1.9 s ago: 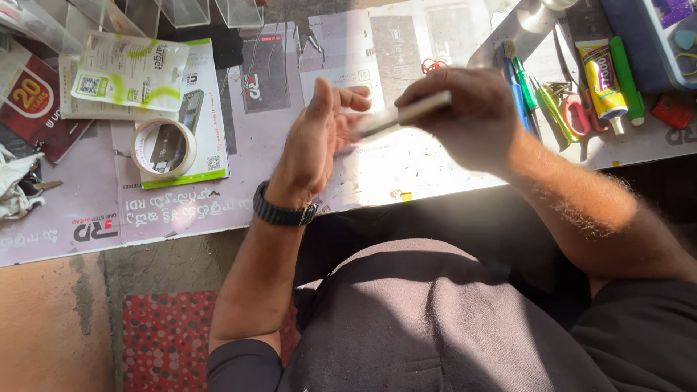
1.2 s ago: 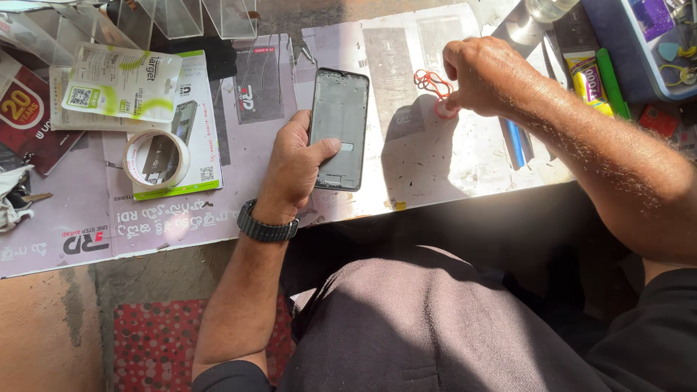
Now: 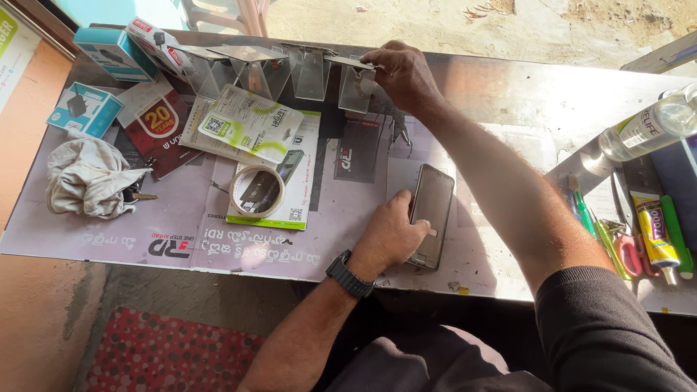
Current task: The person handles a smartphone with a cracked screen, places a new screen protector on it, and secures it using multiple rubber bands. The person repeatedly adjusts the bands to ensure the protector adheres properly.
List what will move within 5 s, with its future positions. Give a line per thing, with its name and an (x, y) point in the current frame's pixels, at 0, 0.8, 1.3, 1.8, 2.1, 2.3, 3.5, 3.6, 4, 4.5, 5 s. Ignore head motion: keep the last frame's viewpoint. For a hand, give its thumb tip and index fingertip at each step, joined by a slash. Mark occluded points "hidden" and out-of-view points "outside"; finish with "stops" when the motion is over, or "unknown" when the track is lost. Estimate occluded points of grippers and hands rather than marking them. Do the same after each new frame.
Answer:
smartphone body: (430, 216) (432, 219) (433, 215) (444, 189) (448, 184) (450, 188) (446, 183) (446, 172) (446, 167) (442, 168) (431, 139)
cracked black screen panel: (352, 62) (428, 35) (441, 83) (453, 94) (445, 125) (449, 137) (470, 133) (486, 137) (505, 151) (488, 114) (457, 137)
left hand: (426, 224)/(411, 210) (433, 220)/(417, 214) (430, 219)/(423, 209) (441, 191)/(435, 182) (451, 184)/(444, 174) (453, 180)/(444, 172) (438, 173)/(444, 162) (434, 171)/(445, 160) (439, 170)/(461, 149) (441, 156)/(453, 151) (441, 155)/(454, 144)
right hand: (371, 72)/(363, 60) (447, 53)/(448, 63) (459, 109)/(466, 103) (465, 118)/(471, 120) (453, 154)/(462, 159) (447, 168)/(458, 166) (456, 167)/(486, 129) (473, 161)/(499, 129) (495, 179)/(521, 141) (460, 150)/(517, 111) (436, 179)/(470, 137)

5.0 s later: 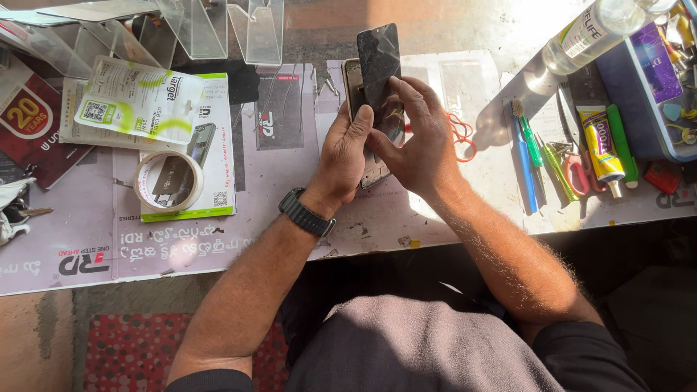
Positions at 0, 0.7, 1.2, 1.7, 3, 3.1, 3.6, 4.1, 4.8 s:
smartphone body: (355, 87) (369, 169) (370, 128) (397, 209) stops
cracked black screen panel: (381, 81) (370, 96) (409, 85) (381, 104) (404, 187) (403, 187) (398, 188) (355, 50) (396, 127)
left hand: (365, 107)/(383, 89) (343, 98)/(383, 97) (365, 89)/(362, 93) (358, 84)/(397, 57) (352, 70)/(400, 51) (330, 65)/(377, 44) (337, 64)/(396, 38) (329, 46)/(363, 6) (401, 115)/(420, 94)
right hand: (367, 135)/(395, 78) (363, 149)/(391, 96) (401, 118)/(419, 78) (380, 179)/(412, 119) (367, 109)/(365, 7) (370, 165)/(365, 63) (357, 131)/(377, 26) (344, 179)/(364, 66) (398, 158)/(389, 135)

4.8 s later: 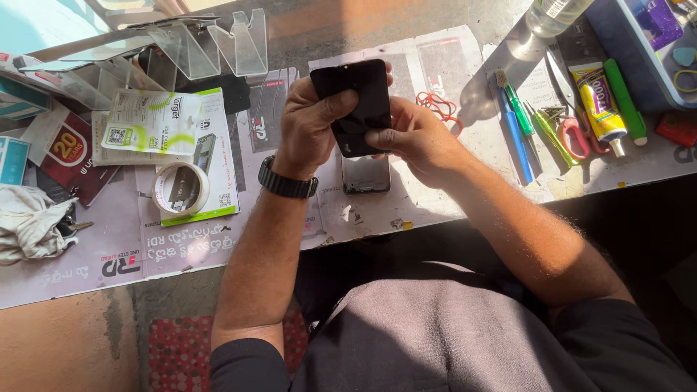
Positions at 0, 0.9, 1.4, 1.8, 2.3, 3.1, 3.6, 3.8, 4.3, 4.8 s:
smartphone body: (366, 172) (366, 172) (366, 172) (325, 143) (351, 141) (359, 134) (361, 134) (349, 127) (341, 125) (356, 127)
cracked black screen panel: (358, 107) (370, 104) (361, 138) (364, 136) (366, 141) (369, 138) (367, 139) (355, 132) (351, 127) (372, 121)
left hand: (351, 94)/(368, 71) (368, 115)/(372, 99) (343, 140)/(327, 114) (348, 178)/(344, 144) (359, 200)/(346, 157) (358, 194)/(349, 156) (359, 192)/(347, 156) (358, 185)/(343, 157) (359, 187)/(340, 146) (365, 112)/(352, 96)
right hand: (370, 136)/(361, 116) (377, 128)/(370, 113) (365, 139)/(360, 117) (370, 135)/(377, 101) (372, 151)/(391, 84) (382, 130)/(388, 100) (378, 130)/(386, 115) (371, 133)/(381, 125) (365, 127)/(369, 119) (390, 123)/(390, 111)

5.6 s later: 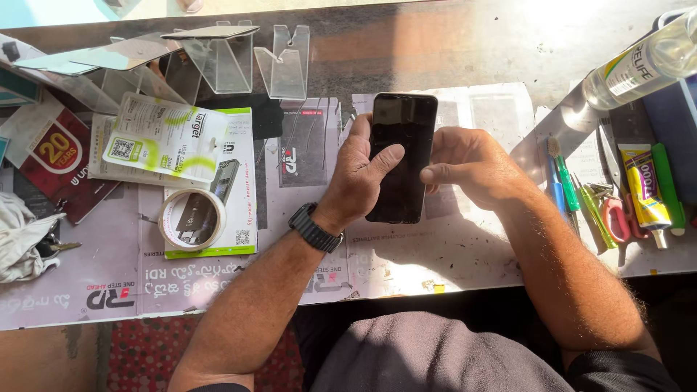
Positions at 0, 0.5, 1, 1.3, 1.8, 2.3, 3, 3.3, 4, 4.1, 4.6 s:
smartphone body: (400, 158) (398, 151) (384, 146) (398, 136) (406, 125) (406, 118) (401, 132) (388, 145) (396, 164) (395, 164) (405, 148)
cracked black screen panel: (400, 158) (398, 151) (384, 146) (398, 136) (406, 125) (406, 118) (401, 132) (388, 145) (396, 164) (395, 164) (405, 148)
left hand: (398, 148)/(396, 122) (398, 153)/(394, 125) (384, 137)/(375, 115) (400, 147)/(389, 123) (406, 159)/(396, 134) (405, 159)/(394, 128) (400, 145)/(391, 124) (390, 127)/(383, 115) (378, 120)/(371, 147) (377, 120)/(369, 148) (395, 140)/(394, 126)
right hand: (427, 176)/(422, 159) (420, 166)/(420, 156) (408, 190)/(403, 175) (413, 181)/(409, 169) (422, 172)/(413, 158) (423, 168)/(412, 156) (419, 154)/(414, 152) (408, 163)/(399, 158) (411, 160)/(404, 149) (411, 161)/(403, 151) (422, 142)/(423, 142)

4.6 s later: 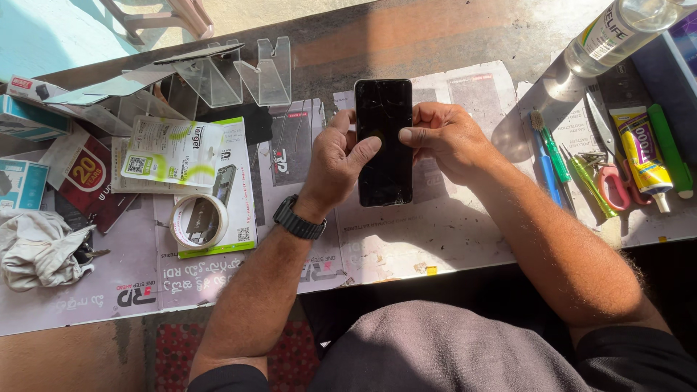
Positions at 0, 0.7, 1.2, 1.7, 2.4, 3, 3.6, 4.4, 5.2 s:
smartphone body: (384, 142) (389, 125) (371, 112) (369, 116) (366, 123) (393, 139) (376, 140) (379, 137) (385, 142)
cracked black screen panel: (384, 142) (389, 125) (371, 112) (369, 116) (366, 123) (393, 139) (376, 140) (379, 137) (385, 142)
red rubber band: hidden hidden hidden hidden hidden (476, 164) (476, 164) (449, 167) (431, 143)
left hand: (371, 135)/(371, 121) (385, 155)/(376, 119) (372, 138)/(358, 104) (372, 129)/(347, 84) (389, 135)/(380, 104) (411, 163)/(410, 153) (395, 145)/(395, 140) (403, 147)/(399, 138) (401, 143)/(407, 135)
right hand: (401, 134)/(403, 134) (408, 118)/(405, 116) (399, 161)/(388, 141) (395, 165)/(386, 147) (390, 177)/(382, 160) (415, 102)/(410, 105) (483, 121)/(482, 112) (461, 163)/(473, 152) (424, 123)/(417, 136)

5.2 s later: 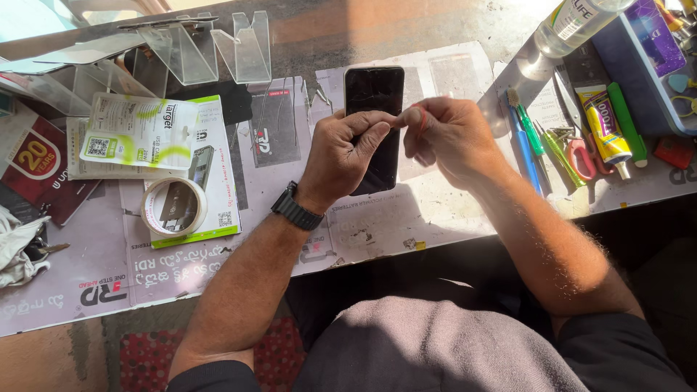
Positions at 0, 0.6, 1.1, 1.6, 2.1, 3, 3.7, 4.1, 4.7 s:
smartphone body: (372, 128) (378, 147) (357, 136) (320, 109) (313, 101) (308, 61) (317, 55) (345, 89) (425, 245)
cracked black screen panel: (372, 128) (378, 147) (357, 136) (320, 109) (313, 101) (308, 61) (317, 55) (345, 94) hidden
red rubber band: (417, 131) (406, 102) (370, 110) (343, 129) (353, 147) (388, 172) (403, 180) (411, 178) (439, 209)
left hand: (389, 129)/(394, 121) (392, 146)/(372, 81) (371, 125)/(339, 80) (318, 86)/(278, 53) (305, 75)/(271, 47) (295, 28)/outside (287, 28)/outside (331, 88)/(269, 14) (422, 287)/(419, 285)
right hand: (411, 109)/(403, 124) (394, 112)/(393, 100) (376, 159)/(387, 166) (374, 223)/(393, 219) (396, 257)/(406, 246) (501, 252)/(481, 241) (553, 245)/(473, 194) (535, 213)/(450, 163) (455, 185)/(439, 113)

